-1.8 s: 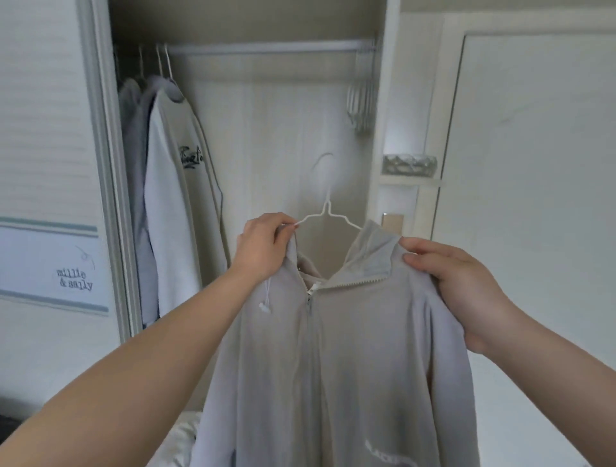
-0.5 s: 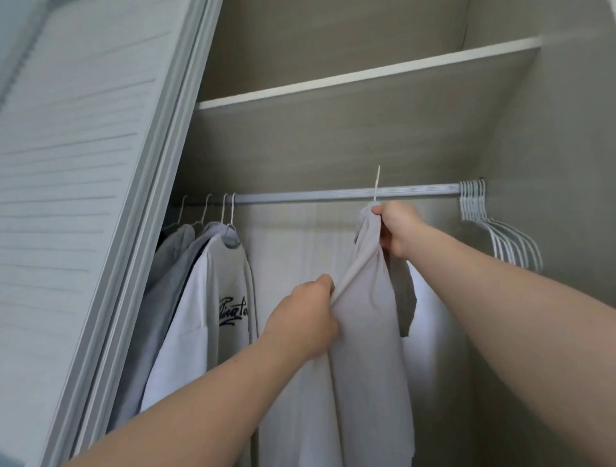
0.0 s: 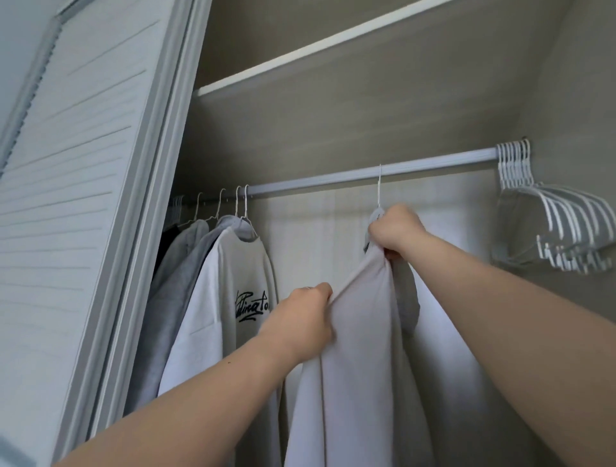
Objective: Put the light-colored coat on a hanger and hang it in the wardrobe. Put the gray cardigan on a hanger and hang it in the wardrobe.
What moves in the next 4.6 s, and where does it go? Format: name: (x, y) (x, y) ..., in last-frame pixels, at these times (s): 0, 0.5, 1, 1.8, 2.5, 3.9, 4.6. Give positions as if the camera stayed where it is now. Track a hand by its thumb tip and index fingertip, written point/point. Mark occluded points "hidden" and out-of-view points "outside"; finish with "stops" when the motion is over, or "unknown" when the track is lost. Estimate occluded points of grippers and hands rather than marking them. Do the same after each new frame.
light-colored hooded coat: (356, 347) (308, 368) (244, 361) (258, 363) hidden hidden hidden
white wire hanger: (379, 205) (321, 214) (259, 222) (248, 223) hidden hidden hidden
left hand: (316, 313)/(321, 311) (257, 316)/(259, 321) (196, 320)/(200, 323) (198, 340)/(198, 305) unknown
right hand: (380, 228)/(378, 232) (326, 240)/(326, 250) (254, 247)/(257, 251) (235, 265)/(251, 239) unknown

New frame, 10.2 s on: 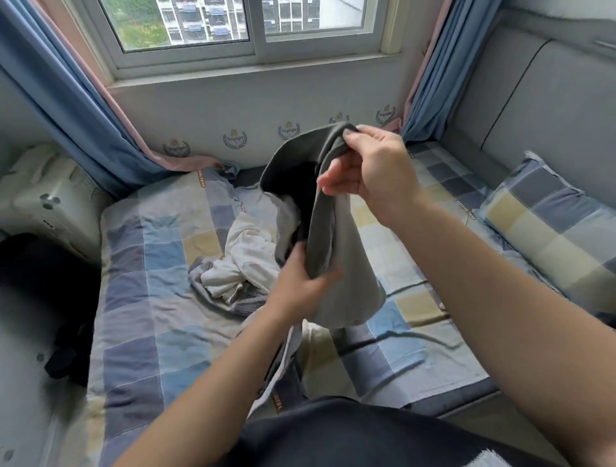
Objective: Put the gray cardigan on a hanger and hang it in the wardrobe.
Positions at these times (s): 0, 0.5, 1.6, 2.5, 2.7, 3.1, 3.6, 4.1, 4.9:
gray cardigan with black lining: (327, 241) (290, 310) (312, 143) (303, 217) (283, 253) (279, 295) (311, 318) (296, 315) (349, 305)
left hand: (339, 269)/(325, 249) (271, 228)/(281, 231) outside (268, 64)/(274, 58) (269, 114)/(272, 115) (224, 187)/(223, 196) (292, 266)/(291, 254) (275, 271)/(289, 270) (348, 306)/(335, 279)
right hand: (346, 135)/(340, 146) (303, 287)/(309, 272) outside (325, 88)/(327, 76) (291, 270)/(296, 241) (339, 263)/(334, 271) (300, 234)/(295, 232) (331, 314)/(330, 313) (343, 230)/(340, 244)

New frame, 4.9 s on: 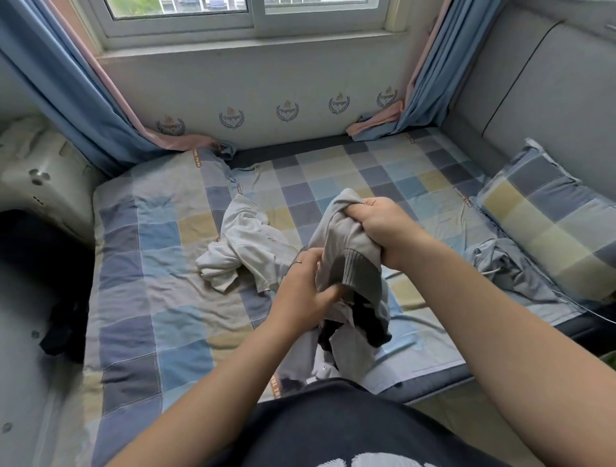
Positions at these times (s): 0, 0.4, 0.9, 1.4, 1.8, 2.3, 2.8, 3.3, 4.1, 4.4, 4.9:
gray cardigan with black lining: (346, 284) (338, 311) (317, 310) (336, 334) (328, 368) (315, 439) outside hidden hidden hidden hidden
left hand: (345, 286)/(333, 259) (302, 261)/(302, 283) (269, 263)/(282, 273) (297, 314)/(310, 296) (275, 332)/(294, 334) (292, 369)/(294, 380) outside unknown
right hand: (343, 209)/(339, 223) (355, 256)/(367, 244) (367, 292)/(349, 275) (334, 284)/(323, 287) (388, 356)/(379, 356) outside unknown

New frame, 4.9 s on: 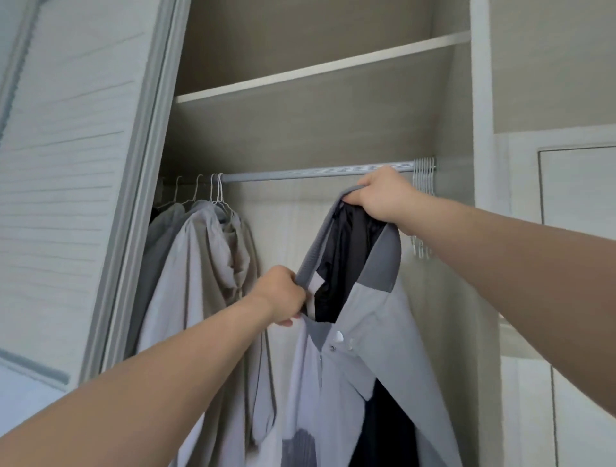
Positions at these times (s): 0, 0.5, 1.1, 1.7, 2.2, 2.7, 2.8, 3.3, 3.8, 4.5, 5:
gray cardigan with black lining: (361, 342) (326, 296) (316, 302) (326, 304) (331, 294) (309, 299) (308, 299) (312, 306) (298, 328) hidden hidden
white wire hanger: hidden hidden hidden hidden hidden hidden hidden (403, 207) (365, 174) hidden hidden
left hand: (297, 292)/(300, 297) (309, 212)/(307, 226) (280, 250)/(270, 253) (296, 238)/(291, 243) (294, 239)/(291, 241) (315, 218)/(321, 218) (316, 220)/(319, 222) (317, 236)/(319, 240) (313, 208)/(302, 218) (432, 463)/outside unknown
right hand: (344, 199)/(356, 209) (364, 196)/(363, 204) (363, 211)/(363, 217) (341, 240)/(334, 233) (379, 233)/(387, 230) (395, 197)/(391, 184) (412, 199)/(408, 185) (416, 195)/(421, 185) (407, 165)/(407, 174) unknown

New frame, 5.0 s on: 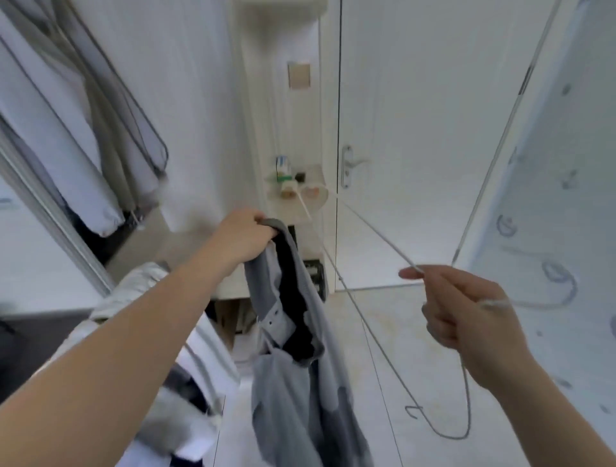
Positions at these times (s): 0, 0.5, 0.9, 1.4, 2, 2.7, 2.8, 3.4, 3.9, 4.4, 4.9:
gray cardigan with black lining: (298, 356) (327, 383) (323, 436) (331, 445) (300, 439) (314, 428) (320, 428) (335, 429) (356, 425) (346, 427) (349, 433)
white wire hanger: (419, 313) (410, 413) (401, 428) (368, 359) (326, 338) (300, 356) (301, 360) (349, 362) (358, 351) (360, 378) (357, 368)
left hand: (272, 228)/(270, 238) (336, 305)/(331, 313) (375, 350)/(374, 358) (336, 354)/(334, 363) (299, 351)/(303, 354) (254, 362)/(267, 368) (256, 366)/(272, 374) (314, 354)/(312, 353) (342, 357)/(334, 362) (293, 314)/(309, 310) (320, 345)/(304, 350)
right hand: (423, 273)/(403, 274) (407, 385)/(393, 392) (373, 369)/(389, 401) (423, 366)/(414, 350) (333, 454)/(338, 448) (402, 363)/(411, 365) (407, 356)/(416, 362) (336, 337)/(362, 356) (346, 328)/(331, 329) (357, 355)/(357, 368) (334, 340)/(352, 357)

